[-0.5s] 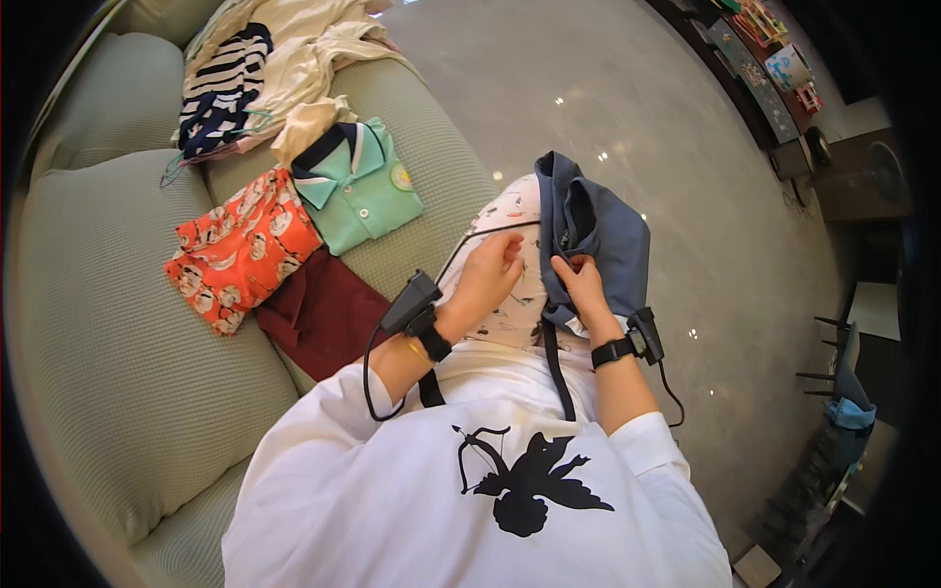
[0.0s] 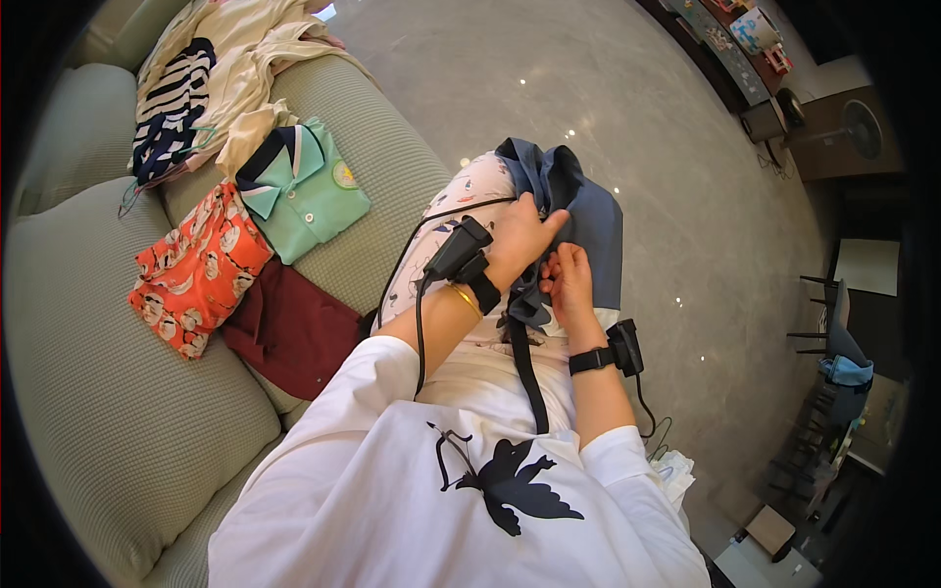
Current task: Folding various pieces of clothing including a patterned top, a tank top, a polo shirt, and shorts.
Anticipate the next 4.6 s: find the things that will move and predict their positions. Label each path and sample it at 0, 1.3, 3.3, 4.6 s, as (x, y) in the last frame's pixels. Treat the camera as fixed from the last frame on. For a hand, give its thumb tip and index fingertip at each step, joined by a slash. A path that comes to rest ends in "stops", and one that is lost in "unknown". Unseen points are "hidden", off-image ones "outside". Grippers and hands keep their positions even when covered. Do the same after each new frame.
blue-gray shorts with white side stripe: (576, 220) (528, 243) (531, 166) (513, 254)
left hand: (559, 216)/(530, 207) (431, 275)/(435, 258) (287, 144)/(294, 117) (456, 196)/(443, 171)
right hand: (564, 244)/(558, 251) (455, 350)/(458, 283) (703, 268)/(711, 259) (610, 280)/(598, 278)

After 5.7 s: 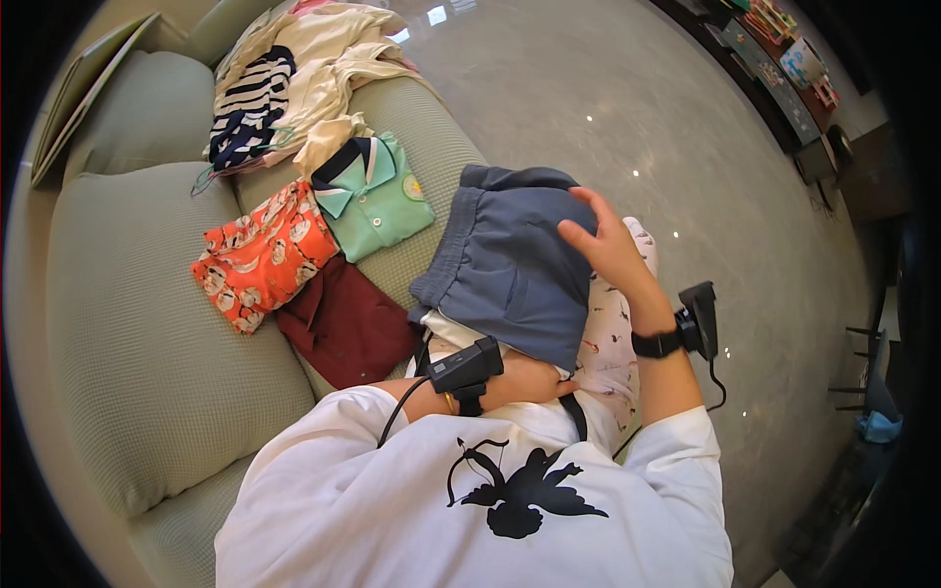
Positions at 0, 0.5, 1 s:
blue-gray shorts with white side stripe: (515, 265) (493, 245) (516, 253)
left hand: (576, 387)/(559, 362) (574, 371)/(581, 331) (505, 350)/(548, 314)
right hand: (556, 233)/(565, 194) (537, 216)/(558, 174) (576, 242)/(582, 222)

